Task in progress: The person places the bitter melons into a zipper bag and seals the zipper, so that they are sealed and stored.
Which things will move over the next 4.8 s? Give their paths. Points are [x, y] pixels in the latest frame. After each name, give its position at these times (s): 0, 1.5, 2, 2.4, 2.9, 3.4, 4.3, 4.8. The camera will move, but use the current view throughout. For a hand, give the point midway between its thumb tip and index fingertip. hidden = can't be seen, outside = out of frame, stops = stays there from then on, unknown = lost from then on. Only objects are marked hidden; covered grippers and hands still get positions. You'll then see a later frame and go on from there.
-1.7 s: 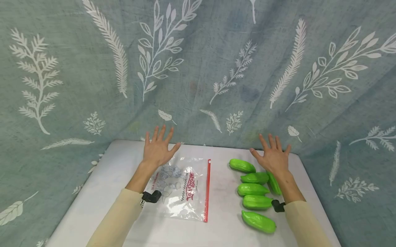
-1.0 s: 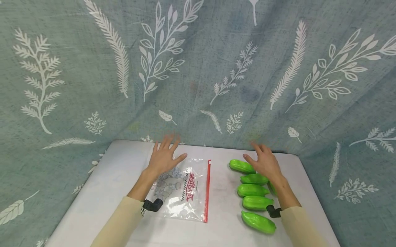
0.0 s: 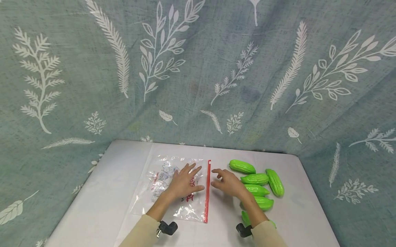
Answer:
right hand: [204, 176] [202, 182] stops

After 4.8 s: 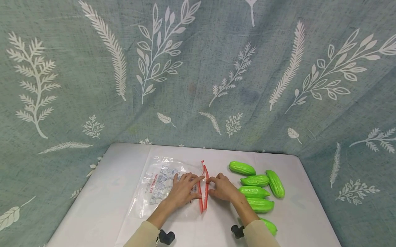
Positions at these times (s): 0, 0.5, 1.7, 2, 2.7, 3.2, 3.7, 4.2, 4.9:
left hand: [196, 186] [196, 188] [191, 188] [191, 189] [188, 183] [186, 181] stops

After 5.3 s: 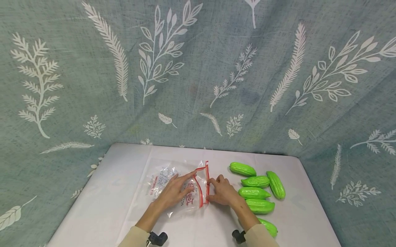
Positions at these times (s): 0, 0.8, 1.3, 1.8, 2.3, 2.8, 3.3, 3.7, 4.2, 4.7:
right hand: [199, 190] [200, 190] [200, 189] [201, 187] [212, 177] [237, 171] [260, 172] [270, 175] [271, 181] [269, 184]

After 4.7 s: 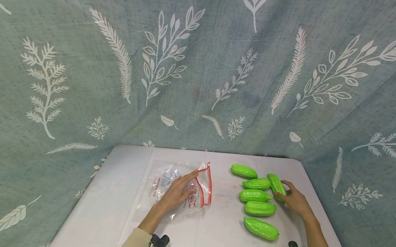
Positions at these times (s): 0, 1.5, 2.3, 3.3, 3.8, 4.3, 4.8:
green bitter melon: [277, 187] [278, 184] [277, 180] [271, 176] [265, 174] [259, 173] [254, 174]
right hand: [271, 186] [271, 183] [270, 178] [264, 176] [259, 173] [253, 172] [248, 173]

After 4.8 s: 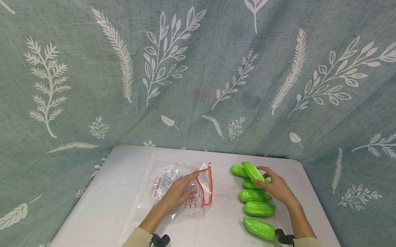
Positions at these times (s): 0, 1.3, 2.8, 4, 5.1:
green bitter melon: [254, 174] [242, 175] [225, 178] [213, 182] [208, 184]
right hand: [248, 173] [236, 176] [219, 178] [208, 181] [203, 186]

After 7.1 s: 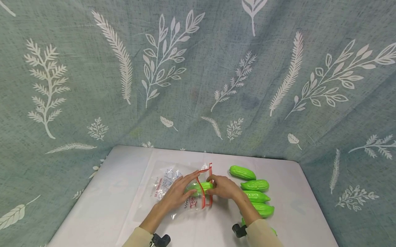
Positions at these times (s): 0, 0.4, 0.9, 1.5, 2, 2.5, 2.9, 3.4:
right hand: [199, 187] [199, 186] [198, 186] [198, 186] [201, 184] [209, 179] [216, 174] [228, 169]

